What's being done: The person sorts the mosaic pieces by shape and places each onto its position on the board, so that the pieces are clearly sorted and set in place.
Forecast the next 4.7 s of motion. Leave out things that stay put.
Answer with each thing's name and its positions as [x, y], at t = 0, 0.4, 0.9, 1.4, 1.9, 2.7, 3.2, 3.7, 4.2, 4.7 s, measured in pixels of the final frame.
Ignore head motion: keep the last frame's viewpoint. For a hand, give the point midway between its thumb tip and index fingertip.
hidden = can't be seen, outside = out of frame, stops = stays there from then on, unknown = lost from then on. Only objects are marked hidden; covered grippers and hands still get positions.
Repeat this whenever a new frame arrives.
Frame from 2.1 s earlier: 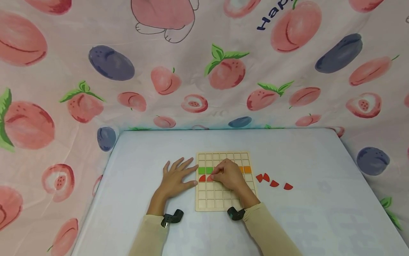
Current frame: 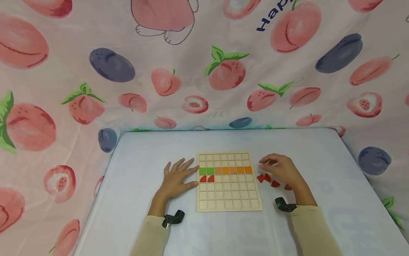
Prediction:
red quarter-circle piece: [267, 178] [267, 178] [267, 177] [267, 172] [258, 168] [237, 172] [221, 176] [219, 177] stops
right hand: [261, 164] [267, 173] [267, 177] [267, 172] [257, 166] [236, 171] [223, 173] stops

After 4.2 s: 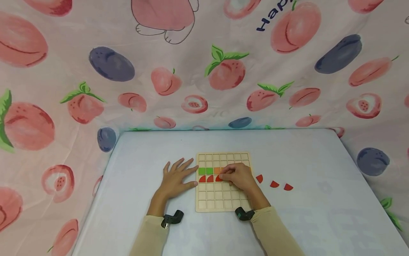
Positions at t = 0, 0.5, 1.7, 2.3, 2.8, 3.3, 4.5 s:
right hand: [221, 175] [221, 176] [221, 177] [228, 176] [250, 170] [265, 171] [261, 177]

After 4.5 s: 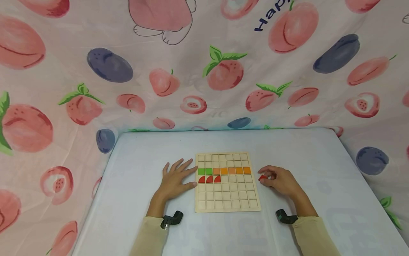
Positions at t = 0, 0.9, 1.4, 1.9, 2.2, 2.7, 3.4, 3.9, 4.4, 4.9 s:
red quarter-circle piece: [263, 178] [250, 173] [233, 173] [225, 176] stops
right hand: [261, 177] [250, 171] [235, 172] [227, 175] [227, 175] [226, 177] [226, 177] [226, 178] [227, 178] [240, 176]

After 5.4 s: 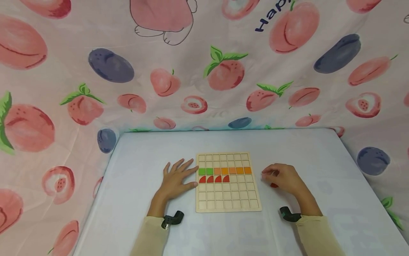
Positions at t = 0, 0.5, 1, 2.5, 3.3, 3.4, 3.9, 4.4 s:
red quarter-circle piece: [273, 186] [273, 185] [272, 183] [262, 175] [239, 175] [237, 176] [234, 178] [233, 179]
right hand: [263, 175] [273, 181] [274, 183] [260, 173] [241, 174] [239, 174] [235, 175] [235, 176]

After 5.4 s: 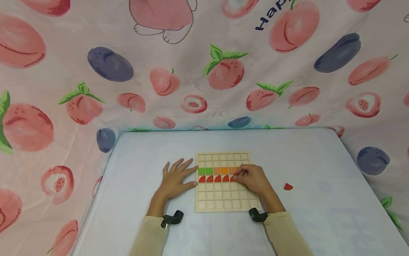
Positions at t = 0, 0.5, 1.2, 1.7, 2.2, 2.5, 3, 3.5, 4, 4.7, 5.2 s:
red quarter-circle piece: [288, 187] [288, 187] [288, 187] [288, 187] [287, 186] [287, 185] [289, 178] [286, 181] [275, 180] [253, 175] [244, 176]
right hand: [235, 177] [237, 177] [258, 177] [276, 178] [286, 185] [286, 186] [286, 181] [286, 180] [276, 178] [255, 174] [246, 174]

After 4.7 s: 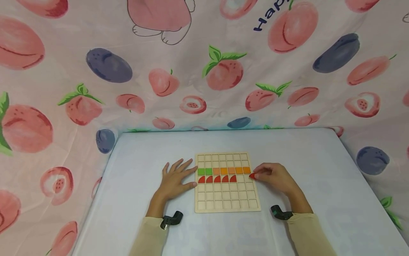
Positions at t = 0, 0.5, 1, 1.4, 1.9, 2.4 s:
red quarter-circle piece: [252, 176] [243, 176] [240, 178] [240, 178] [240, 178] hidden
right hand: [254, 174] [246, 174] [243, 176] stops

